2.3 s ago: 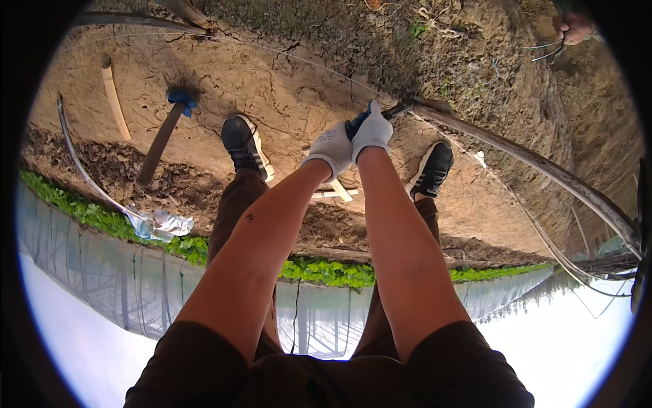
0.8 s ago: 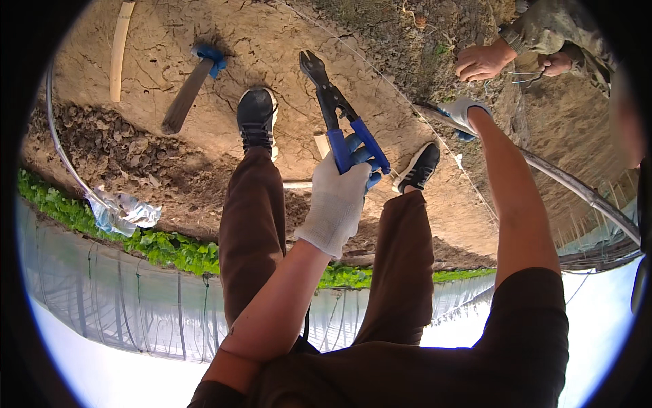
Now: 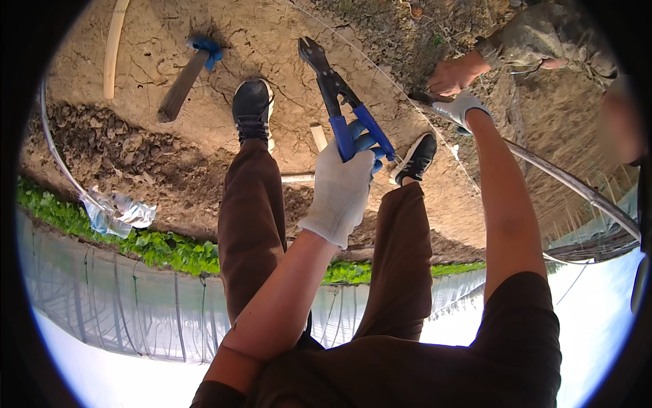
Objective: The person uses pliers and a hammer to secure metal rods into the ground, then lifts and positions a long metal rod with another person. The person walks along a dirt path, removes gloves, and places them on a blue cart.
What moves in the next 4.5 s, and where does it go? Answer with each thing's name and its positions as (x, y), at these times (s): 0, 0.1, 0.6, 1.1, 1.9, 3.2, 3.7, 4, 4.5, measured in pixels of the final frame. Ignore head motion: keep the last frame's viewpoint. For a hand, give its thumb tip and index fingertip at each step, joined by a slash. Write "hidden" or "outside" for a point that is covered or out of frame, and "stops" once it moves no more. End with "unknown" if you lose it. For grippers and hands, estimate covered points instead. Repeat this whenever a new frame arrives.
blue-handled cutting pliers: (340, 97) (338, 98) (350, 98) (351, 103) (349, 108) (321, 60) (284, 87) stops
long curved gray pole: (552, 169) (554, 170) (556, 176) (547, 201) (551, 163) (529, 180) stops
short weathered wood piece: (426, 100) (426, 100) (426, 100) (426, 100) (426, 100) (426, 100) (391, 56) (366, 31) (217, 152)
left hand: (369, 150)/(368, 128) (368, 150)/(367, 129) (379, 150)/(376, 126) (380, 157)/(379, 133) (377, 166)/(379, 139) (369, 146)/(310, 113) (343, 148)/(318, 117) (287, 130)/(269, 105) (378, 328)/(386, 330)
right hand: (430, 104)/(458, 104) (428, 106)/(459, 94) (429, 131)/(458, 99) (441, 162)/(460, 152) (432, 102)/(440, 99) (316, 81)/(325, 46) (312, 0)/outside (377, 47)/(382, 28) (233, 195)/(224, 182)

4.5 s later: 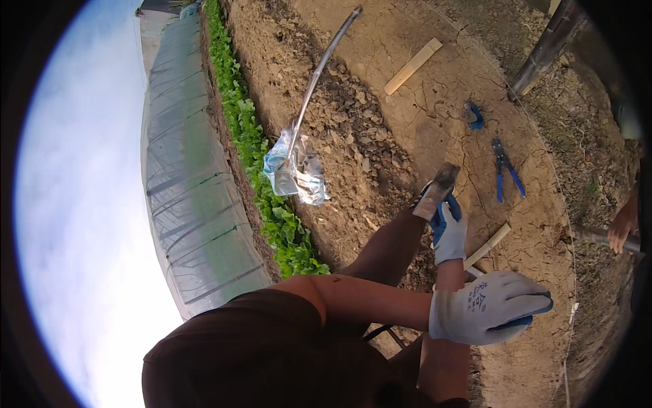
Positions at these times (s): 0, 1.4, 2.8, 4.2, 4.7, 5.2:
hammer with blue wrap: (474, 115) (528, 270) (527, 283) stops
wide yellow bamboo stake: (413, 66) (415, 85) (595, 238) (599, 244) (590, 254) (586, 251)
left hand: (521, 320)/(543, 296) (433, 81)/(428, 77) (594, 253)/(598, 243) (595, 255)/(601, 245) (582, 263)/(590, 252) (581, 263)/(587, 252)
right hand: (445, 209)/(442, 199) (524, 287)/(529, 283) (521, 274)/(524, 278) stops

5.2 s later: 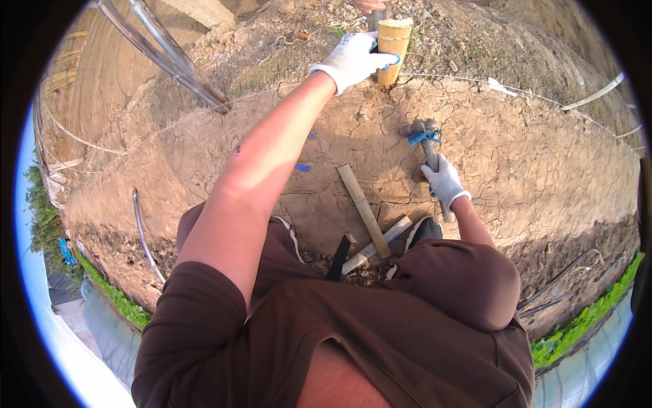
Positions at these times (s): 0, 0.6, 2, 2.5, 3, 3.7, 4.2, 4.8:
hammer with blue wrap: (433, 160) (444, 159) outside hidden outside (543, 104) (547, 130) (528, 71)
wide yellow bamboo stake: (391, 51) (391, 50) (395, 55) (394, 52) (398, 53) (365, 45) (397, 41) (408, 59)
left hand: (400, 59)/(392, 50) (396, 60)/(388, 48) (395, 60)/(393, 45) (392, 55)/(386, 43) (399, 56)/(392, 41) (379, 33)/(370, 23) (410, 30)/(395, 14) (417, 72)/(402, 48)
right hand: (423, 165)/(432, 161) (435, 165)/(444, 162) outside/(494, 2) unknown

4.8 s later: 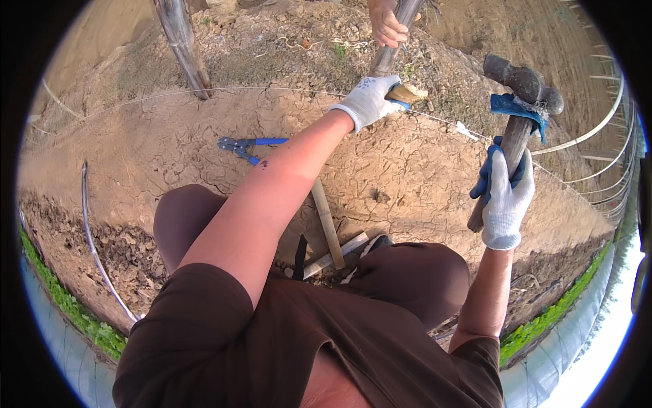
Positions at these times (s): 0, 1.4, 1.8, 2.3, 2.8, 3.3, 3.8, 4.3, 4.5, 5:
hammer with blue wrap: (512, 138) (497, 80) (496, 79) (470, 69) hidden hidden hidden hidden (437, 88) (450, 73)
wide yellow bamboo stake: (403, 95) (387, 81) (401, 79) (389, 80) (384, 71) (383, 73) (380, 73) (381, 72) (391, 74) (396, 77)
left hand: (408, 108)/(400, 83) (399, 84)/(392, 69) (408, 90)/(393, 70) (402, 115)/(389, 83) (403, 110)/(381, 70) (394, 112)/(383, 75) (389, 113)/(384, 75) (388, 111)/(383, 76) (398, 113)/(393, 79) (397, 108)/(393, 78)
right hand: (498, 150)/(500, 143) (481, 82)/(484, 98) (480, 85)/(478, 100) (459, 77)/(456, 98) outside/(540, 8) (564, 6)/(557, 29) unknown

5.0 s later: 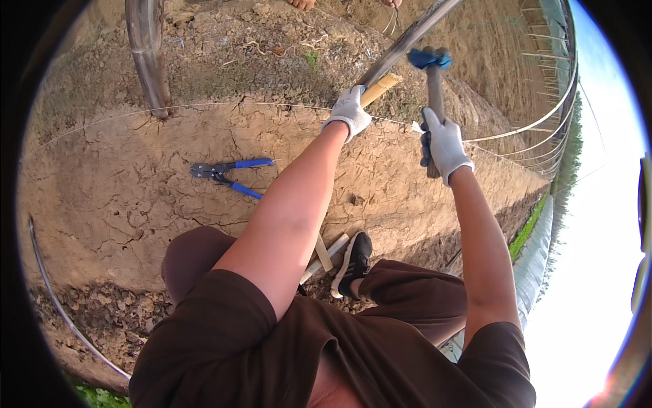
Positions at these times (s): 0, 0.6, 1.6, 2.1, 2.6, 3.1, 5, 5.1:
hammer with blue wrap: (435, 102) (426, 107) (382, 126) (386, 116) (487, 101) (521, 101) (365, 190) (365, 190)
wide yellow bamboo stake: (373, 94) (369, 92) (351, 98) (351, 98) (364, 85) (361, 88) (350, 93) (350, 93)
left hand: (362, 117)/(356, 87) (362, 117)/(357, 91) (297, 113)/(287, 106) (305, 117)/(302, 109) (360, 98)/(352, 78) (355, 98)/(350, 83) (274, 125)/(265, 112) (276, 129)/(267, 114)
right hand: (448, 91)/(443, 107) (421, 117)/(423, 136) (382, 148)/(389, 151) (383, 138)/(390, 144) (460, 122)/(461, 136) (490, 99)/(479, 112) (366, 107)/(390, 105) (364, 86)/(388, 87)

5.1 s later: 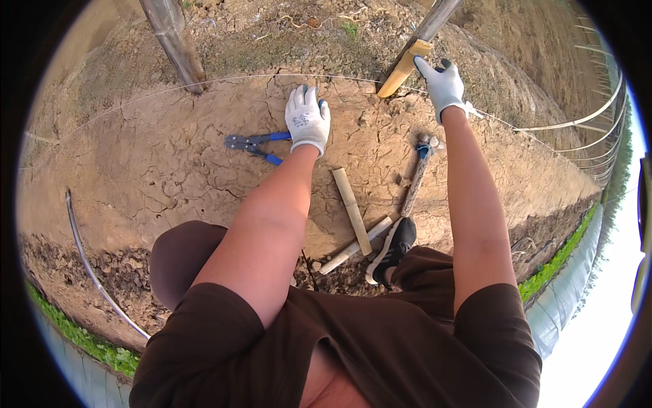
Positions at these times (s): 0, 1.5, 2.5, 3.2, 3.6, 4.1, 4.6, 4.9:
left hand: (323, 102)/(313, 87) (329, 106)/(316, 90) (320, 86)/(307, 78) (314, 83)/(305, 77) stops
right hand: (415, 60)/(444, 64) (404, 47)/(414, 49) (400, 49)/(422, 56) (396, 55)/(416, 64) (398, 56)/(417, 62) stops

